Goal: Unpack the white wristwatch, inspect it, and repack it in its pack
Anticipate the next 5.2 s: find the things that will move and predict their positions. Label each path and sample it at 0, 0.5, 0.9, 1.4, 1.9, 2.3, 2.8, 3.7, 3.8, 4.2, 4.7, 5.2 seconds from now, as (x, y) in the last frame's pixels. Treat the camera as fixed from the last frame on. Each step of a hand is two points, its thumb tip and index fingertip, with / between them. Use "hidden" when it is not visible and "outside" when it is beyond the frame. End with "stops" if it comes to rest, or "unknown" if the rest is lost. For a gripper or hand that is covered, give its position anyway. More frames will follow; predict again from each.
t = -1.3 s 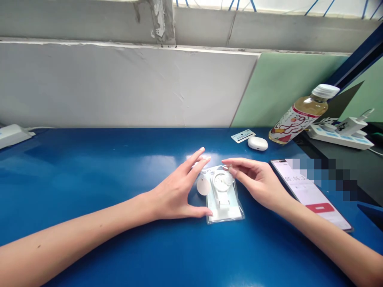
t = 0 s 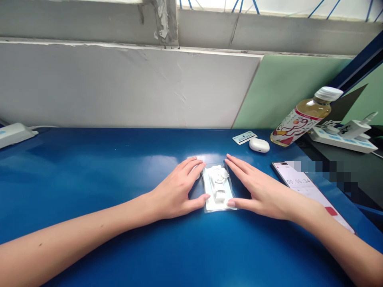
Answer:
white wristwatch: (220, 177) (219, 176) (219, 176) (219, 176) (219, 176) (219, 176) (219, 167) (220, 179) stops
clear plastic watch pack with white card and round tag: (219, 189) (219, 189) (219, 188) (218, 188) (219, 188) (218, 187) (213, 175) (212, 179) stops
left hand: (207, 197)/(206, 166) (207, 197)/(209, 166) (208, 197)/(208, 166) (211, 215)/(207, 163) (212, 216)/(207, 164) (210, 212)/(206, 162) (200, 180)/(203, 163) (200, 197)/(206, 164) (203, 198)/(205, 164) stops
right hand: (229, 203)/(225, 161) (230, 204)/(224, 161) (229, 204)/(224, 162) (229, 204)/(224, 162) (228, 204)/(224, 162) (229, 204)/(224, 161) (230, 183)/(227, 163) (231, 192)/(224, 164) stops

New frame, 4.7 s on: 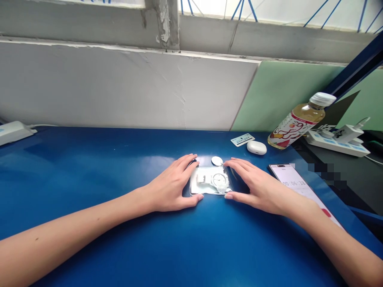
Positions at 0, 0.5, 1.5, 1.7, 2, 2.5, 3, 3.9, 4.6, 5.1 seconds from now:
left hand: (201, 198)/(202, 165) (201, 197)/(202, 164) (201, 196)/(201, 166) (200, 193)/(200, 167) (200, 186)/(202, 170) (198, 187)/(200, 150) (201, 197)/(205, 169) (202, 198)/(203, 174) (200, 198)/(202, 174) (199, 194)/(202, 172)
right hand: (228, 197)/(223, 166) (227, 195)/(222, 166) (226, 195)/(222, 166) (227, 195)/(223, 166) (232, 185)/(222, 175) (233, 174)/(227, 162) (230, 188)/(222, 169) (225, 194)/(220, 168) (232, 185)/(218, 175) (231, 185)/(216, 176)

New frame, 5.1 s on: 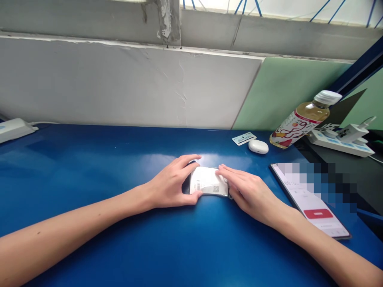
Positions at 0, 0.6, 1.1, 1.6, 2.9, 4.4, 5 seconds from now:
white wristwatch: hidden hidden hidden hidden (231, 182) (235, 162) (257, 143)
clear plastic watch pack with white card and round tag: (209, 181) (209, 181) (207, 179) (205, 178) stops
left hand: (199, 193)/(203, 171) (200, 194)/(202, 171) (199, 191)/(200, 168) (196, 190)/(199, 168) (200, 190)/(205, 169) (195, 184)/(199, 169) (199, 190)/(200, 159)
right hand: (232, 184)/(217, 175) (231, 182)/(219, 174) (235, 177)/(224, 173) (233, 178)/(222, 169) (226, 184)/(220, 180) (238, 167)/(233, 157) (261, 152)/(264, 135)

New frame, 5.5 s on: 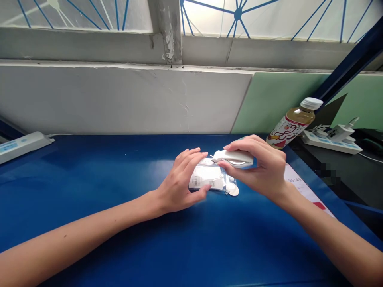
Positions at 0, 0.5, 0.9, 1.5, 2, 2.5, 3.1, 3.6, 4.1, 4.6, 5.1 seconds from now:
white wristwatch: (230, 157) (213, 147) (208, 146) (207, 149) (207, 149) (208, 147) (208, 148) (208, 147) (216, 148) (210, 147) (210, 147)
left hand: (207, 184)/(210, 158) (219, 175)/(228, 185) (213, 165)/(224, 176) (216, 171)/(227, 182) (216, 172)/(226, 184) (213, 169)/(225, 184) (212, 171)/(224, 185) (210, 170)/(220, 184) (213, 167)/(223, 175) (215, 169)/(217, 184) (221, 175)/(225, 186)
right hand: (221, 162)/(228, 156) (198, 149)/(209, 154) (209, 137)/(196, 143) (211, 138)/(194, 143) (213, 137)/(194, 143) (215, 137)/(195, 140) (219, 134)/(194, 143) (213, 143)/(194, 142) (216, 136)/(209, 135) (205, 149)/(194, 146) (207, 148)/(197, 145)

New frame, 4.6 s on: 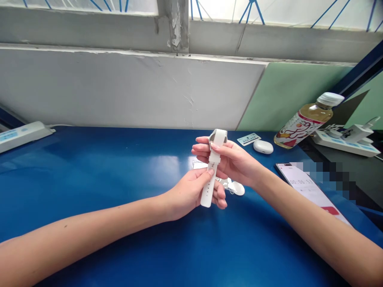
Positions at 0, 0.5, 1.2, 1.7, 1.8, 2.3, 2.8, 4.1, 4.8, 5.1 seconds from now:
white wristwatch: (218, 142) (218, 143) (229, 133) (222, 145) (221, 147) (216, 151) (217, 156) (239, 170) (234, 169) (230, 175)
left hand: (222, 167)/(223, 183) (228, 173)/(232, 185) (227, 184)/(233, 173) (226, 172)/(228, 162) (226, 174)/(228, 164) (222, 172)/(230, 179) (226, 174)/(231, 186) (214, 185)/(218, 161) (205, 182)/(212, 168) (205, 184)/(215, 169)
right hand: (212, 144)/(199, 140) (214, 144)/(202, 140) (236, 124)/(221, 126) (219, 136)/(213, 143) (216, 137)/(211, 146) (210, 144)/(204, 147) (223, 129)/(201, 139) (245, 179)/(232, 172) (246, 175)/(239, 170) (235, 180)/(226, 174)

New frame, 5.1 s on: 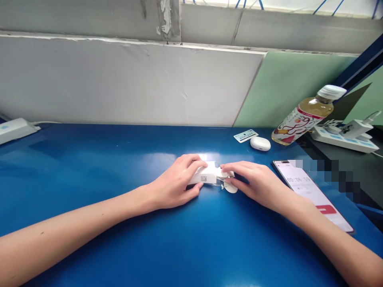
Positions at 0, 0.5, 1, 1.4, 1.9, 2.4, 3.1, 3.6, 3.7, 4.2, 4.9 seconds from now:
right hand: (229, 179)/(221, 172) (228, 183)/(216, 175) (224, 190)/(214, 175) (223, 190)/(216, 170) (225, 183)/(219, 168) (223, 183)/(219, 174) (221, 184)/(213, 172) (220, 182)/(211, 169) (220, 183)/(210, 170) (219, 180)/(207, 167) (213, 186)/(208, 173)

